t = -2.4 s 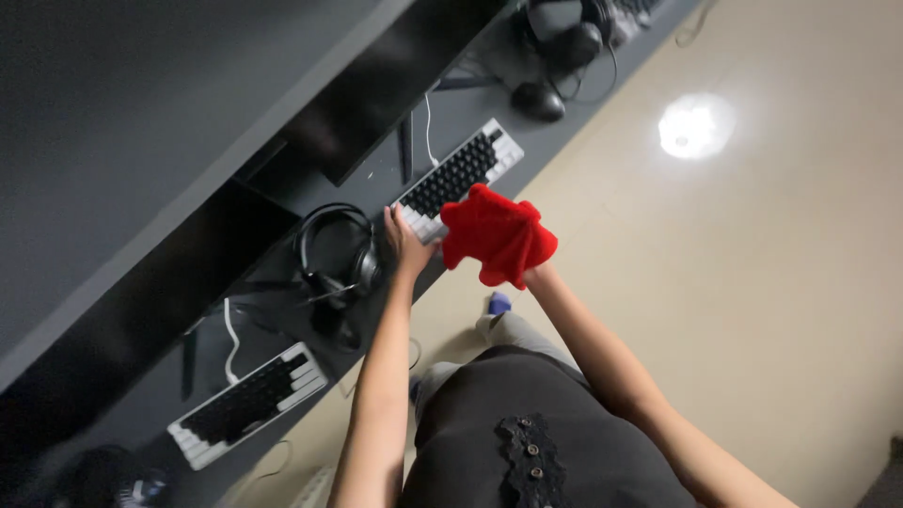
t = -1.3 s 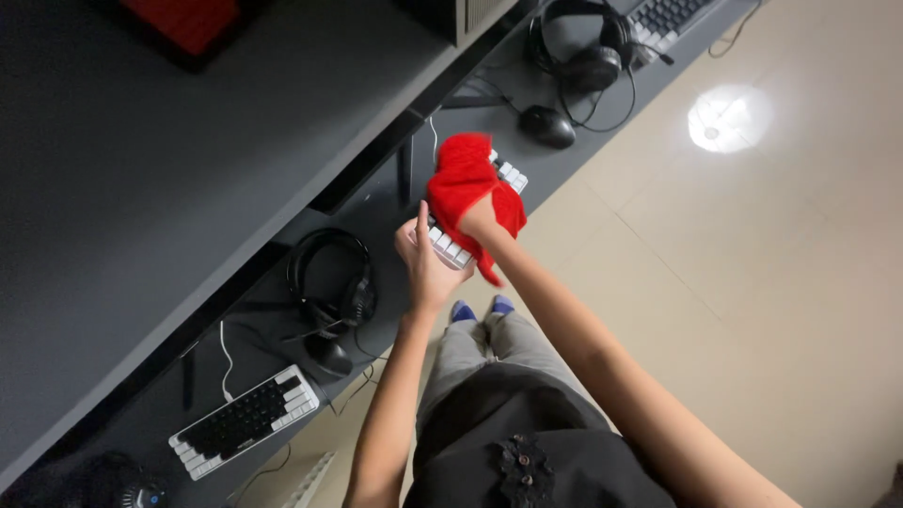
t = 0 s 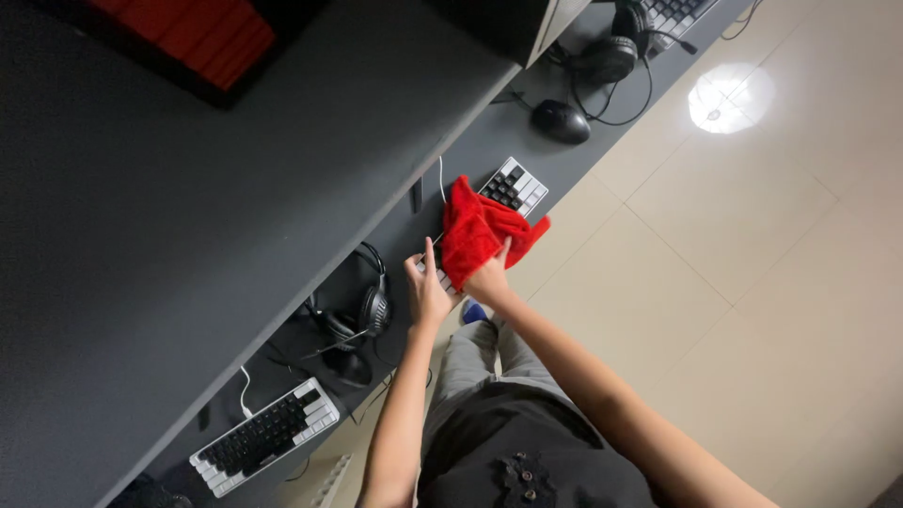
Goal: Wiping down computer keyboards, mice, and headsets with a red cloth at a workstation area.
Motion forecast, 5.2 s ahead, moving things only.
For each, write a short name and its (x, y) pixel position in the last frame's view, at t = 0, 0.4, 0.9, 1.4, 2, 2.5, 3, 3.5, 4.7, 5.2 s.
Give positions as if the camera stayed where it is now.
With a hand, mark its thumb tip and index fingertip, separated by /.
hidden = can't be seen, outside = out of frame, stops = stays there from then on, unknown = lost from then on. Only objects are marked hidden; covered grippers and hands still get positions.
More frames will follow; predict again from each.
red cloth: (480, 230) (501, 200) (509, 188) (535, 210) (448, 236) (429, 278) (397, 298) (395, 293) (448, 296) (393, 278)
black and white keyboard: (484, 223) (475, 230) (465, 241) (456, 262) (416, 224) (388, 306) (357, 335) (349, 333) (383, 303) (395, 292)
left hand: (467, 288)/(424, 237) (458, 293)/(424, 241) (492, 272)/(463, 218) (498, 263)/(465, 203) (458, 236)/(407, 209) (419, 326)/(393, 290) (340, 352)/(364, 317) (336, 344)/(343, 313) (372, 318)/(366, 297) (377, 304)/(392, 266)
right hand: (456, 269)/(452, 238) (478, 216)/(489, 189) (501, 192)/(506, 180) (550, 199)/(530, 201) (439, 242)/(429, 224) (400, 290)/(394, 272) (364, 330)/(362, 303) (388, 328)/(371, 294) (433, 314)/(428, 288) (368, 306)/(362, 278)

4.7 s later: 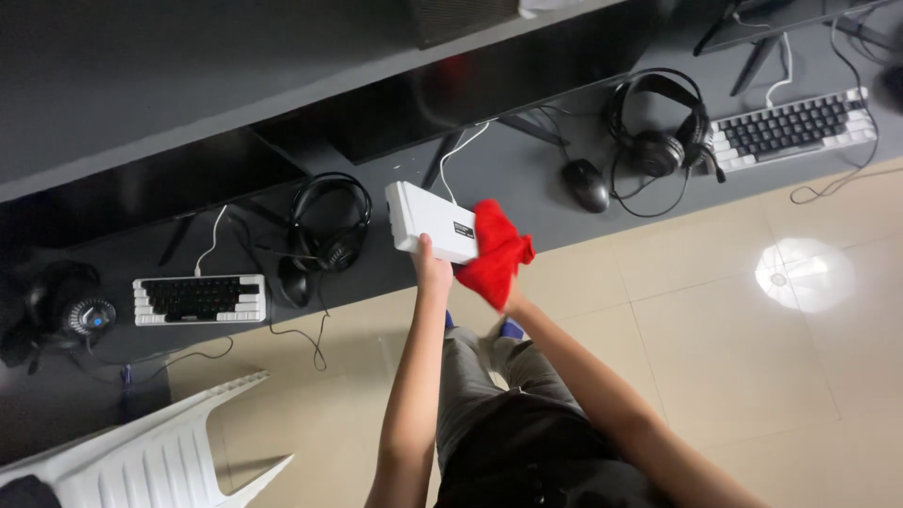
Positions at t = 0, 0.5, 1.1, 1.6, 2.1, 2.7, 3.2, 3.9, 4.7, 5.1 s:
red cloth: (497, 254) (487, 211) (546, 176) (595, 186) (646, 218) (673, 199) (638, 216) (540, 214) (541, 223) (565, 217)
black and white keyboard: (443, 229) (483, 237) (622, 275) (582, 215) (501, 207) (501, 232) stops
black wired mouse: (584, 185) (584, 185) (584, 185) (584, 185) (584, 185) (523, 201) (519, 222) (502, 235) (505, 220) (520, 242)
left hand: (423, 238)/(420, 214) (443, 227)/(468, 198) (548, 220)/(516, 180) (556, 223)/(541, 153) (523, 234)/(519, 172) (559, 218)/(533, 183) (558, 242)/(533, 197) (523, 237)/(511, 221) (510, 201)/(509, 190) (533, 222)/(541, 204)
right hand: (474, 264)/(481, 236) (449, 225)/(456, 194) (567, 161)/(543, 155) (641, 168)/(615, 145) (721, 213)/(700, 179) (730, 183)/(686, 159) (669, 196)/(626, 185) (527, 204)/(519, 209) (555, 203)/(536, 190) (588, 201)/(562, 178)

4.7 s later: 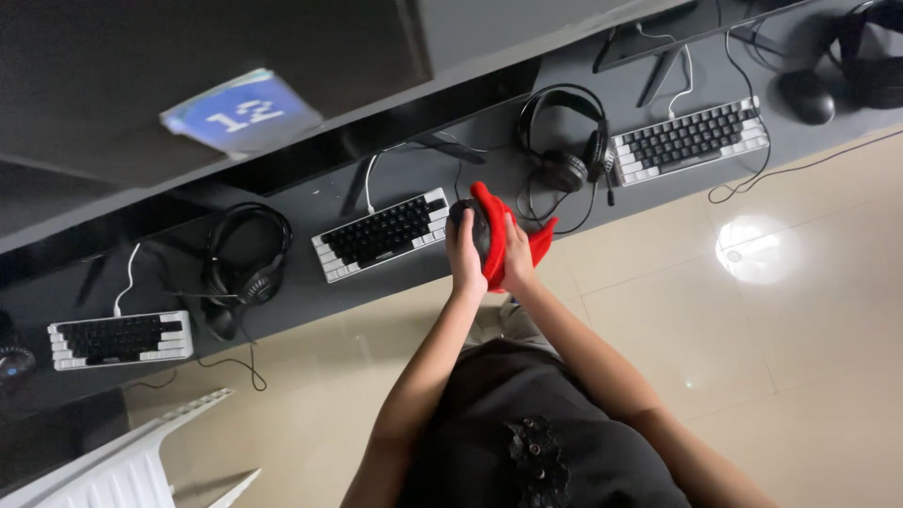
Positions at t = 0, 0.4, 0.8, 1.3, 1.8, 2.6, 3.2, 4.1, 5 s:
red cloth: (497, 233) (516, 228) (500, 217) (506, 229) (481, 241) (490, 252) (490, 239) (573, 237) (570, 254)
black wired mouse: (470, 229) (495, 255) (500, 290) (506, 299) (484, 307) (468, 276) (469, 289) (514, 266) (535, 235)
left hand: (465, 213)/(465, 203) (485, 233)/(493, 216) (502, 244)/(495, 246) (482, 252)/(484, 260) (487, 258)/(487, 269) (468, 228)/(465, 230) (479, 244)/(476, 240) (508, 223)/(487, 219) (507, 202)/(490, 181)
right hand: (508, 215)/(491, 202) (537, 212)/(513, 192) (502, 221)/(492, 218) (507, 204)/(495, 208) (481, 235)/(473, 239) (471, 217)/(467, 216) (470, 182)/(473, 186) (606, 215)/(591, 207) (584, 261)/(592, 231)

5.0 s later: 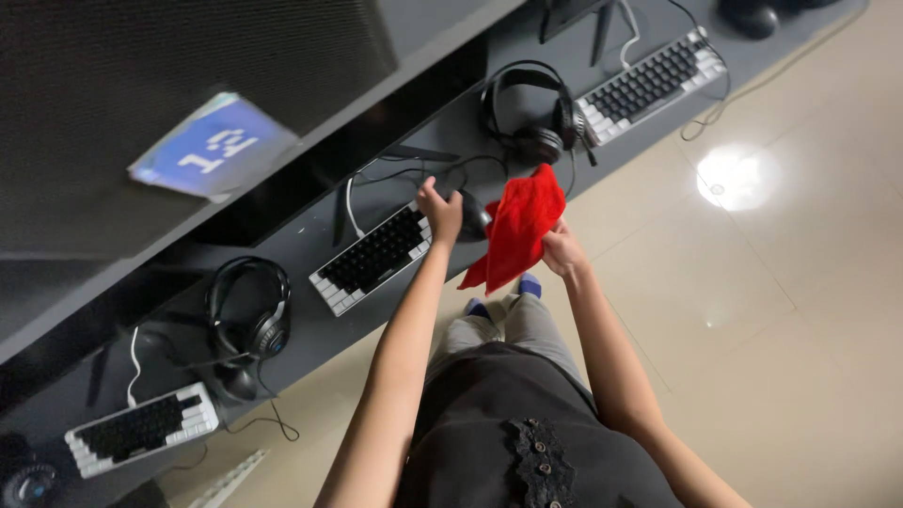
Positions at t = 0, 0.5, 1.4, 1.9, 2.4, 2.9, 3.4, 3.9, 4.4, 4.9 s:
red cloth: (519, 226) (523, 208) (459, 232) (467, 221) (464, 217) (473, 229) (485, 232) (458, 233) (461, 228) (436, 229)
black wired mouse: (471, 217) (362, 263) stops
left hand: (455, 191)/(431, 175) (411, 166)/(399, 159) (428, 211)/(426, 204) (413, 159)/(411, 158) (399, 162)/(402, 166) (429, 181)/(437, 184) (367, 214)/(373, 209) (412, 217)/(422, 212) (310, 245)/(319, 234) (405, 216)/(413, 208)
right hand: (534, 229)/(535, 197) (551, 199)/(527, 189) (414, 179)/(411, 182) (425, 169)/(428, 169) (430, 184)/(435, 183) (446, 198)/(453, 198) (470, 201)/(476, 199) (448, 221)/(449, 220) (454, 212)/(458, 213) (442, 234)/(435, 227)

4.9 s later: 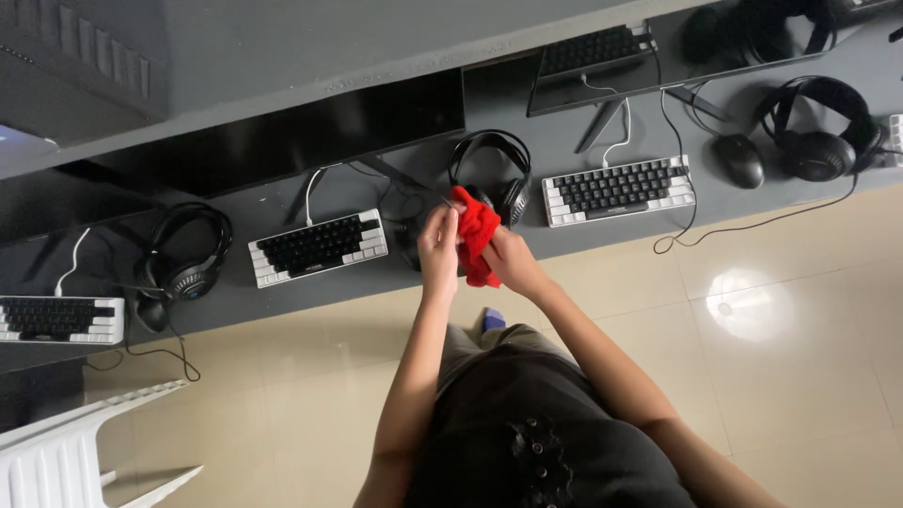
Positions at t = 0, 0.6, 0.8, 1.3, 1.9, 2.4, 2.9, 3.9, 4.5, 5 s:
red cloth: (477, 236) (492, 251) (486, 255) (498, 269) (463, 256) (472, 249) (466, 243) (555, 226) (576, 200) (577, 200)
black headset with microphone: (490, 176) (490, 176) (490, 176) (490, 176) (490, 176) (490, 176) (490, 176) (490, 176) (509, 125) (558, 111)
left hand: (452, 213)/(461, 209) (382, 211)/(391, 192) (454, 236)/(471, 224) (370, 217)/(390, 196) (437, 248)/(457, 241) (370, 208)/(389, 188) (442, 226)/(459, 228) (461, 191)/(457, 171) (518, 160)/(504, 150) (516, 144)/(519, 147)
right hand: (481, 242)/(476, 234) (498, 244)/(488, 247) (479, 252)/(474, 259) (499, 263)/(490, 269) (472, 277)/(474, 284) (490, 255)/(478, 245) (483, 263)/(476, 239) (576, 213)/(561, 206) (605, 204)/(594, 185) (534, 205)/(546, 177)

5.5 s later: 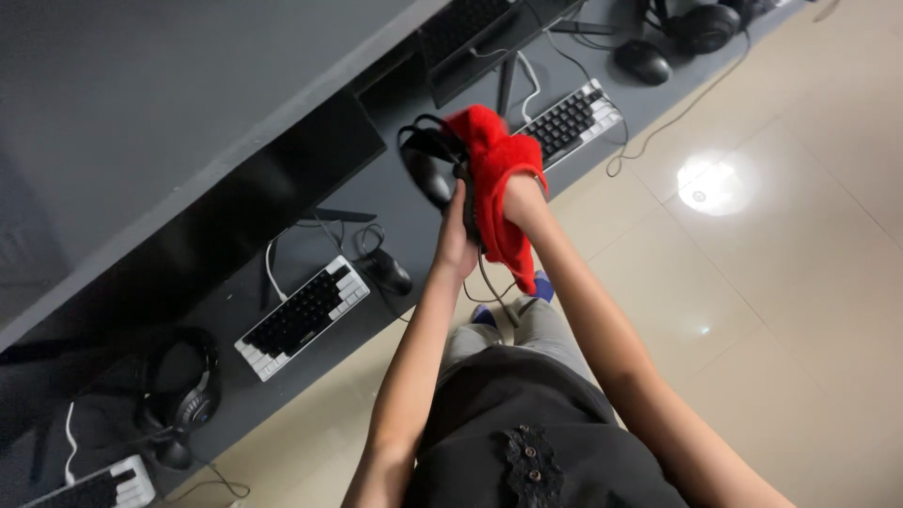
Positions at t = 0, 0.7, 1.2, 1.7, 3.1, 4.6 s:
red cloth: (499, 181) (500, 231) (496, 255) (551, 208) (520, 209) (469, 261)
black headset with microphone: (443, 169) (406, 179) (396, 178) (438, 188) (507, 271) (412, 234)
left hand: (459, 186)/(484, 174) (452, 173)/(426, 149) (421, 166)/(398, 157) (408, 188)/(445, 166) (484, 297)/(492, 270) (401, 228)/(435, 200)
right hand: (472, 163)/(467, 153) (472, 239)/(476, 238) (465, 275)/(487, 251) (505, 289)/(506, 237) (497, 208)/(489, 178) (458, 258)/(454, 228)

